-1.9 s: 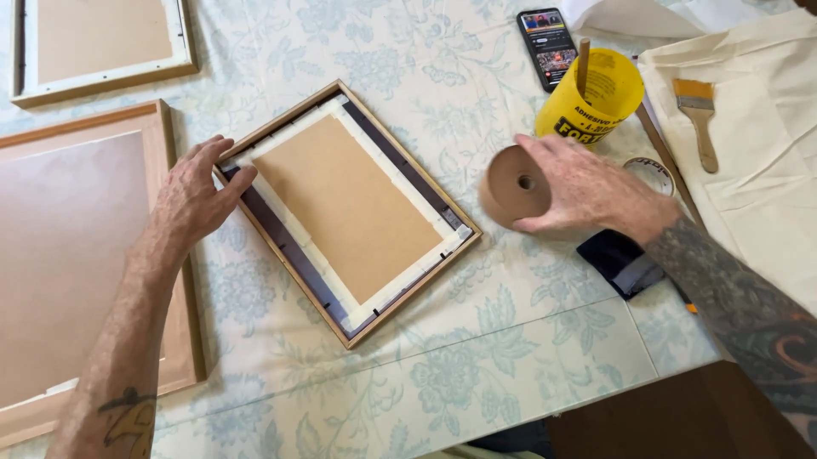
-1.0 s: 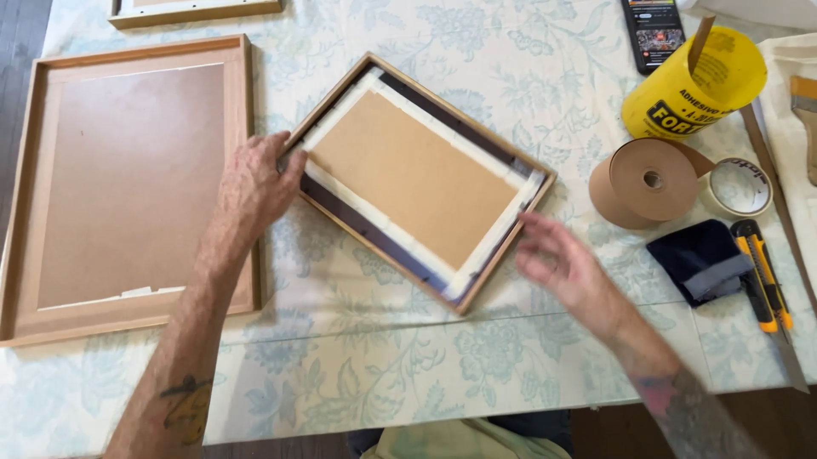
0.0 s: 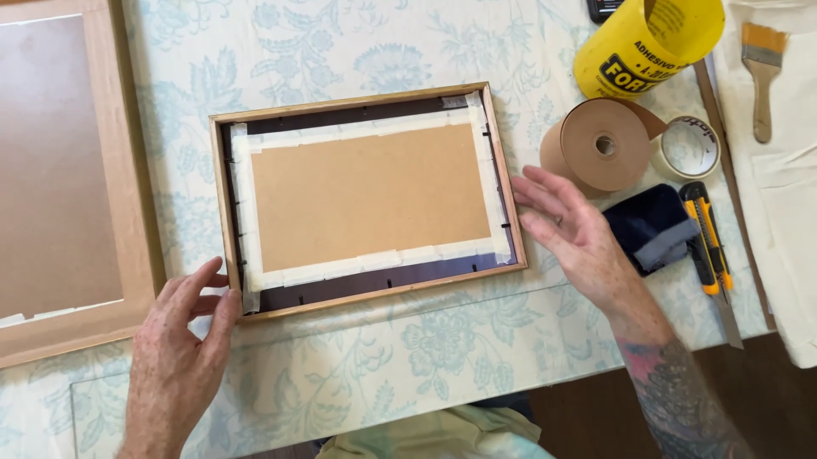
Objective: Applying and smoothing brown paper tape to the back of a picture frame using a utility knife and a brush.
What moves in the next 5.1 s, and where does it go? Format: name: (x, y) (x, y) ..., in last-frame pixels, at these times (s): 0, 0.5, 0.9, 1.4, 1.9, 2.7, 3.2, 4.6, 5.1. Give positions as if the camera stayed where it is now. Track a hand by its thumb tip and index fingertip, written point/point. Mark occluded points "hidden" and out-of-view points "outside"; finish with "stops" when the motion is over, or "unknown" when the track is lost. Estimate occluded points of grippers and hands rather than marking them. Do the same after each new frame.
roll of brown paper tape: (597, 147) (597, 147) (597, 147) (600, 153) (581, 189) (348, 282) (354, 275) (596, 239) (627, 221)
left hand: (234, 297)/(223, 260) (496, 241)/(470, 168) (641, 197)/(619, 90) (608, 203)/(614, 94) (638, 250)/(518, 115) (218, 299)/(203, 273) (239, 323)/(219, 307) (240, 325)/(238, 312) (251, 316)/(251, 308)
right hand: (527, 219)/(527, 170) (625, 234)/(618, 203) (670, 238)/(669, 212) (668, 241)/(668, 217) (569, 221)/(606, 199) (344, 319)/(343, 249) (354, 313)/(357, 240) (612, 275)/(609, 205) (641, 254)/(632, 188)

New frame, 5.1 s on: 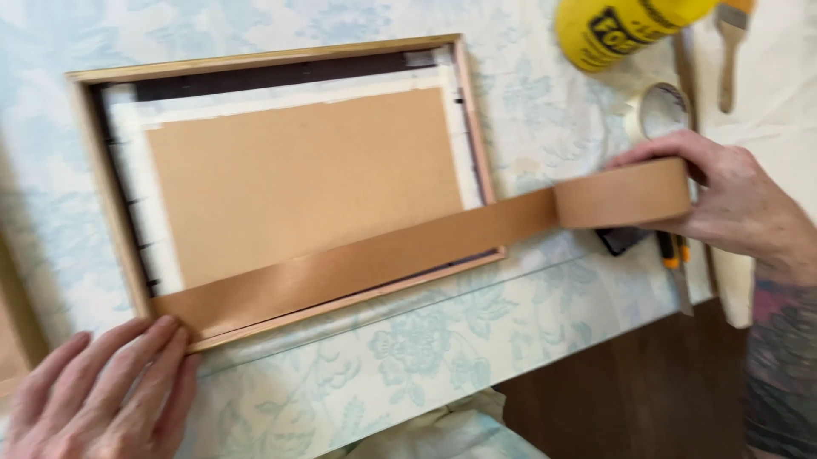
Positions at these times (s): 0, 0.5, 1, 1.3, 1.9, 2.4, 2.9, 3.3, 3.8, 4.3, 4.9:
roll of brown paper tape: (623, 194) (605, 207) (579, 209) (579, 209) (596, 208) (632, 192) stops
left hand: (187, 336)/(185, 326) (179, 336)/(182, 329) (182, 334)/(181, 331) (193, 332)/(187, 331) (178, 354)/(177, 338) (179, 352)/(161, 337) (204, 336)/(185, 326) (205, 309)/(184, 326) (207, 309)/(182, 326) (206, 311)/(172, 316) (366, 291)/(382, 266)
right hand: (629, 227)/(625, 156) (638, 234)/(636, 167) (648, 219)/(631, 183) (643, 255)/(641, 165) (611, 230)/(596, 175) (291, 324)/(259, 308) (406, 271)/(399, 266) (483, 243)/(486, 234) (494, 238)/(496, 222) (500, 240)/(495, 205) (503, 244)/(497, 210)

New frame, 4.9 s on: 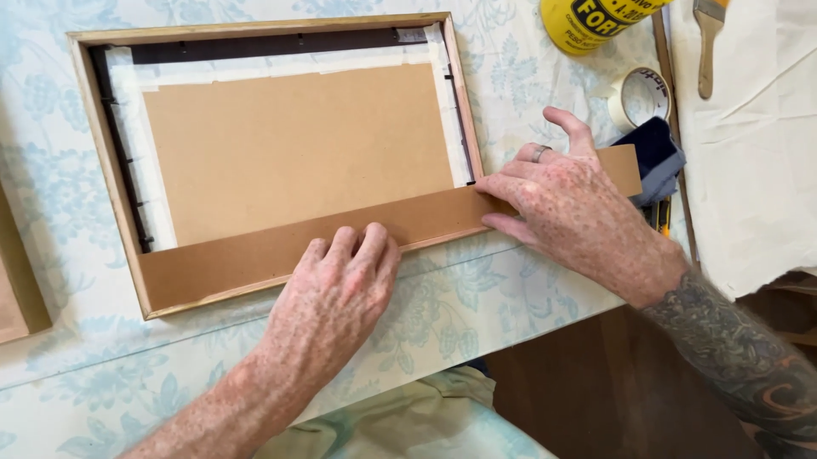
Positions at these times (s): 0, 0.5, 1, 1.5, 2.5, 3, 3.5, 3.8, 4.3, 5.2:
roll of brown paper tape: (613, 172) (613, 172) (613, 172) (613, 172) (613, 172) (565, 177) (607, 167) (618, 171) (607, 182) (629, 150)
left hand: (357, 268)/(373, 243) (358, 271)/(373, 237) (351, 271)/(370, 241) (353, 266)/(371, 240) (347, 268)/(368, 235) (400, 232)/(372, 238) (485, 197)/(478, 179) (541, 231)/(523, 233) (624, 356)/(618, 335) (688, 441)/(662, 382)
right hand: (490, 223)/(484, 190) (479, 185)/(483, 181) (482, 178)/(482, 178) (474, 183)/(483, 181) (478, 209)/(482, 190) (530, 192)/(533, 150) (568, 193)/(658, 120) (625, 179)/(648, 110) (654, 114)/(588, 114) (690, 233)/(697, 191)

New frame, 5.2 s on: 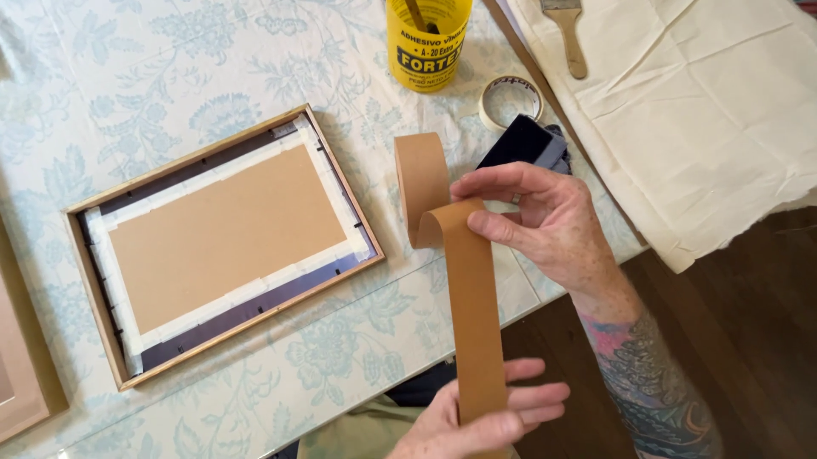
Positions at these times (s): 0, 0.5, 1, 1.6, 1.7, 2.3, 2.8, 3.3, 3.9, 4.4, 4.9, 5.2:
left hand: (522, 417)/(539, 366) (432, 263)/(403, 207) (437, 246)/(430, 223) (437, 219)/(429, 202) (438, 223)/(427, 202) (419, 207)/(420, 202) (422, 216)/(422, 206) (422, 212)/(419, 202) (379, 216)/(374, 214) (421, 226)/(423, 232) (442, 243)/(436, 249) (435, 242)/(430, 243)
right hand: (472, 223)/(465, 186) (454, 264)/(453, 220) (453, 247)/(451, 217) (453, 206)/(448, 201) (453, 204)/(448, 200) (462, 197)/(442, 194) (454, 208)/(450, 204) (450, 214)/(446, 211) (462, 215)/(459, 206) (469, 219)/(459, 195) (482, 222)/(477, 223) (456, 243)/(455, 232)

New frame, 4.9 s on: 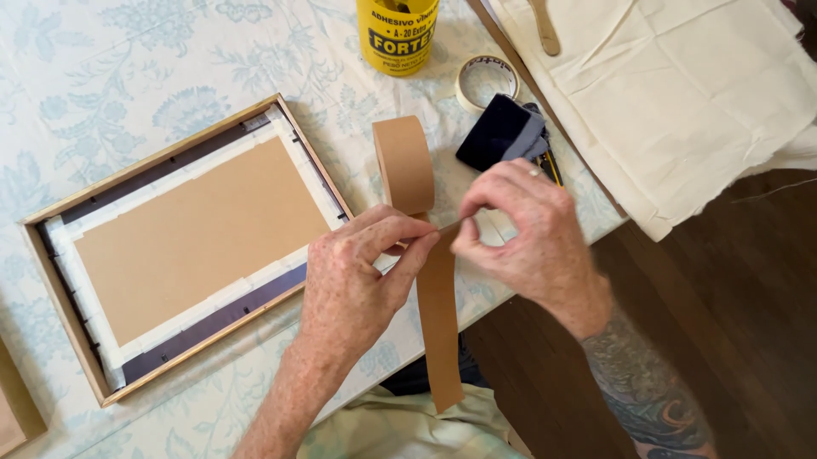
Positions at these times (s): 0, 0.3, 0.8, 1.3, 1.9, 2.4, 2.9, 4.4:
black and orange utility knife: (546, 163) (546, 163) (546, 163) (546, 163) (624, 207) (669, 215) (610, 197) (566, 171)
left hand: (435, 235)/(429, 242) (427, 235)/(422, 236) (396, 229)/(398, 239) (426, 242)/(430, 246) (424, 244)/(428, 235) (400, 225)/(415, 240) (399, 218)/(417, 227) (447, 249)/(443, 238)
right hand: (472, 211)/(469, 212) (449, 235)/(447, 224) (440, 235)/(442, 226) (495, 224)/(494, 225) (608, 248)/(633, 192) (622, 225)/(632, 190) (558, 223)/(553, 197) (525, 188)/(520, 165)

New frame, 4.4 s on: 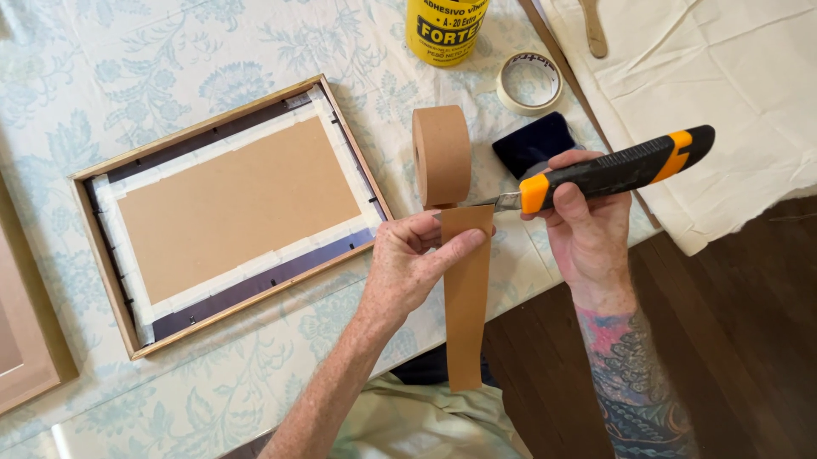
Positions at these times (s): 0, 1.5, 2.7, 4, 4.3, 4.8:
roll of brown paper tape: (440, 154) (451, 143) (427, 131) stops
cut strip of brown paper tape: hidden (452, 216) (338, 341) stops
black foam brush with wooden handle: outside outside hidden outside outside (507, 88)
yellow plastic adhesive tub: (446, 29) (446, 29) (446, 29) (469, 17) stops
left hand: (476, 242)/(472, 231) (424, 112)/(398, 59) (219, 327)/(157, 319) (460, 53)/outside (478, 46)/outside (211, 250)/(183, 192)
right hand: (562, 187)/(557, 165) (473, 158)/(453, 90) (421, 124)/(446, 93) outside outside (553, 59)/(528, 70)

